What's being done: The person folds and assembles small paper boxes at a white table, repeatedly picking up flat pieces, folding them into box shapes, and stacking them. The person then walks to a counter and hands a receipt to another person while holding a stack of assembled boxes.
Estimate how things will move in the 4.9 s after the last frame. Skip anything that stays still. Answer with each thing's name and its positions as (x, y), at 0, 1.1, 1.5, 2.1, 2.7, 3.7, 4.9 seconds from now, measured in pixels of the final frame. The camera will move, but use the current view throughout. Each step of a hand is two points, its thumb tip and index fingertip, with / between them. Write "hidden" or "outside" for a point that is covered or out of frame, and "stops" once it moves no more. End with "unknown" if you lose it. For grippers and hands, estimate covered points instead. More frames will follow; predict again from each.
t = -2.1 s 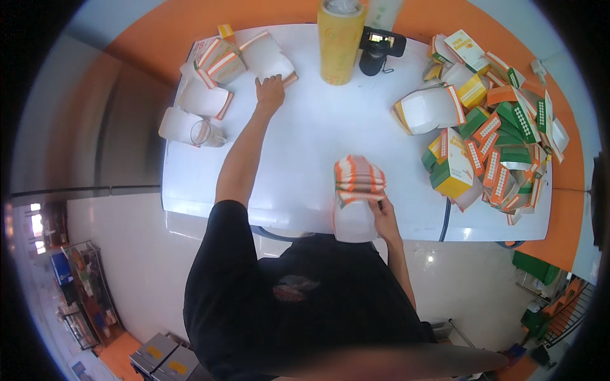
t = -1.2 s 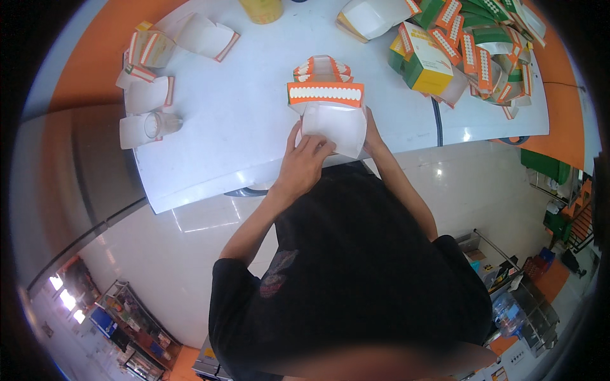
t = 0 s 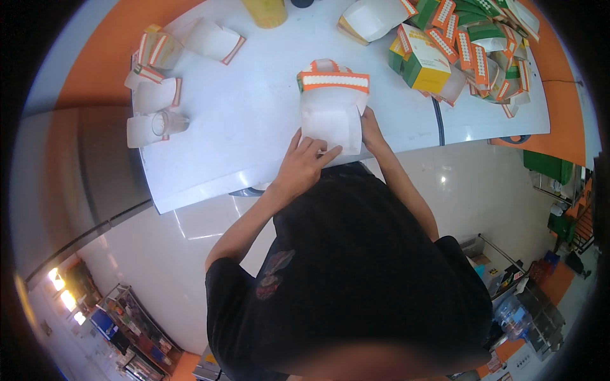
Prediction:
stack of nested orange, green and white paper boxes: (326, 70) (325, 111) (333, 127) (339, 137) (334, 136) (337, 133) (334, 80)
open paper clamshell box: (333, 112) (337, 142) hidden hidden hidden hidden hidden
open paper clamshell box: (213, 41) (213, 41) (213, 41) (213, 41) (213, 41) (273, 139) (332, 117)
left hand: (315, 158)/(341, 147) (325, 148)/(273, 85) (311, 108)/(310, 90) (329, 105)/(328, 113) (321, 114)/(318, 105) (280, 118)/(275, 90) (304, 102)/(304, 93)
right hand: (344, 110)/(341, 97) (332, 129)/(338, 99) (339, 137)/(352, 89) (356, 101)/(347, 108) (352, 110)/(335, 105) (355, 110)/(347, 120) (350, 90)/(338, 86)

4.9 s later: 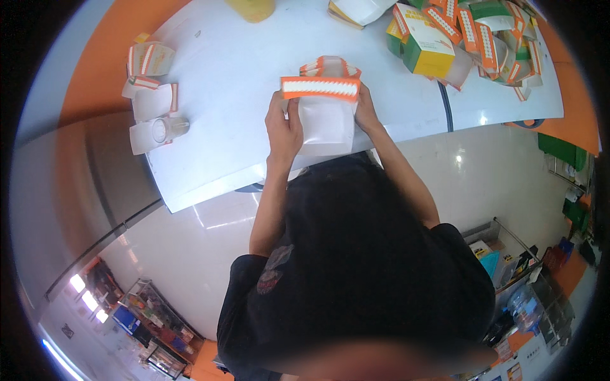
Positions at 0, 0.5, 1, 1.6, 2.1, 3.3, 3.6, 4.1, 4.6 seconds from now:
stack of nested orange, green and white paper boxes: (329, 70) (331, 88) (332, 110) (337, 128) (341, 136) (333, 114) (323, 79) (341, 70) (330, 93)
open paper clamshell box: (322, 114) (332, 126) (334, 148) hidden hidden hidden hidden hidden hidden
open paper clamshell box: (148, 136) (148, 136) (148, 136) (148, 136) (148, 136) (196, 165) (261, 97) (317, 112) (325, 141)
left hand: (296, 98)/(296, 88) (314, 112)/(288, 83) (329, 131)/(316, 106) (327, 102)/(324, 87) (335, 98)/(337, 98) (169, 180)/(168, 174) (252, 114)/(243, 115) (326, 139)/(309, 121) (296, 131)/(293, 113)
right hand: (346, 80)/(335, 75) (332, 135)/(346, 75) (368, 154)/(355, 80) (345, 101)/(342, 93) (362, 83)/(360, 99) (328, 106)/(337, 87) (318, 79)/(327, 68) (331, 87)/(338, 68) (327, 112)/(334, 96)

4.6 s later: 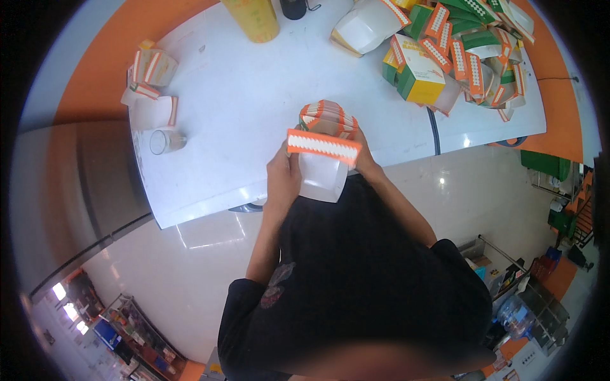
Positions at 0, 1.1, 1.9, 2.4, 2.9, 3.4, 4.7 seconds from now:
stack of nested orange, green and white paper boxes: (328, 118) (319, 148) (319, 164) (318, 164) (323, 163) (334, 146) (362, 122)
open paper clamshell box: (322, 164) (320, 183) hidden hidden hidden hidden hidden
open paper clamshell box: (153, 111) (153, 111) (153, 111) (153, 111) (153, 111) (155, 112) (259, 82)
left hand: (296, 153)/(293, 136) (304, 192)/(273, 114) (306, 138)/(308, 131) (293, 132)/(297, 134) (301, 142)/(307, 125) (193, 99)/(179, 100) (262, 71)/(260, 67)
right hand: (324, 136)/(331, 120) (326, 175)/(330, 124) (328, 137)/(317, 132) (325, 130)/(309, 124) (341, 139)/(328, 133) (361, 124)/(352, 128) (378, 98)/(370, 98)

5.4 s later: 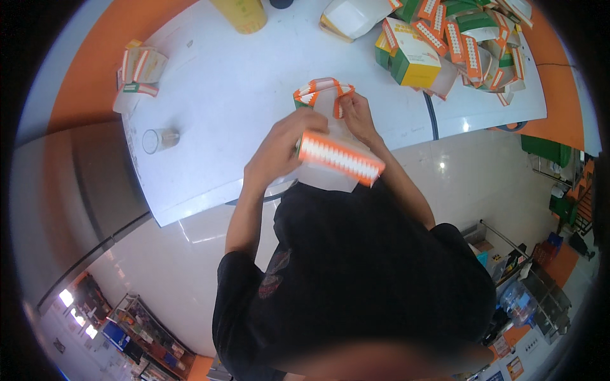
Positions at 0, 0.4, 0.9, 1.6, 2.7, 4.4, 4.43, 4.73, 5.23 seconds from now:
stack of nested orange, green and white paper boxes: (324, 105) (319, 97) (327, 100) (331, 127) (326, 146) (313, 139) (313, 140) (310, 121) (309, 129)
open paper clamshell box: (335, 159) (324, 139) (322, 140) (317, 178) hidden hidden hidden hidden hidden
left hand: (319, 146)/(320, 130) (307, 123)/(303, 110) (312, 120)/(293, 95) (337, 147)/(298, 106) (311, 132)/(319, 109) (303, 135)/(284, 120) (304, 134)/(289, 123) (294, 111)/(291, 105) (289, 116)/(288, 110)
right hand: (340, 94)/(330, 97) (335, 99)/(325, 96) (338, 109)/(329, 97) (350, 154)/(336, 118) (338, 119)/(332, 93) (325, 118)/(321, 107) (325, 120)/(321, 110) (321, 99)/(314, 99) (320, 102)/(311, 101)

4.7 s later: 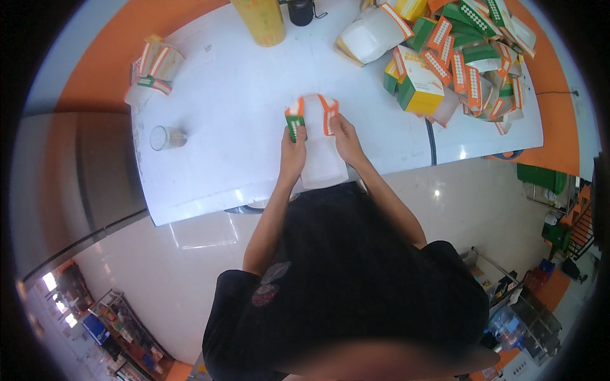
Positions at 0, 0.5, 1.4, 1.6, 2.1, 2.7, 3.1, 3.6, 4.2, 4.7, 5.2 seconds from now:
stack of nested orange, green and white paper boxes: (316, 138) (315, 146) (328, 159) (325, 158) (327, 158) (330, 157) stops
left hand: (303, 127)/(300, 121) (298, 131)/(296, 126) (309, 170)/(304, 158) (305, 170)/(301, 158) (307, 170)/(304, 155) (311, 167)/(307, 154) (315, 169)/(308, 154) (316, 168)/(308, 153) (318, 168)/(310, 154) (320, 166)/(312, 153) (322, 168)/(316, 152)
right hand: (330, 118)/(322, 118) (328, 121)/(320, 119) (356, 171)/(358, 153) (353, 179)/(356, 162) (347, 187)/(355, 160) (350, 177)/(361, 157) (349, 175)/(356, 148) (350, 171)/(355, 145) stops

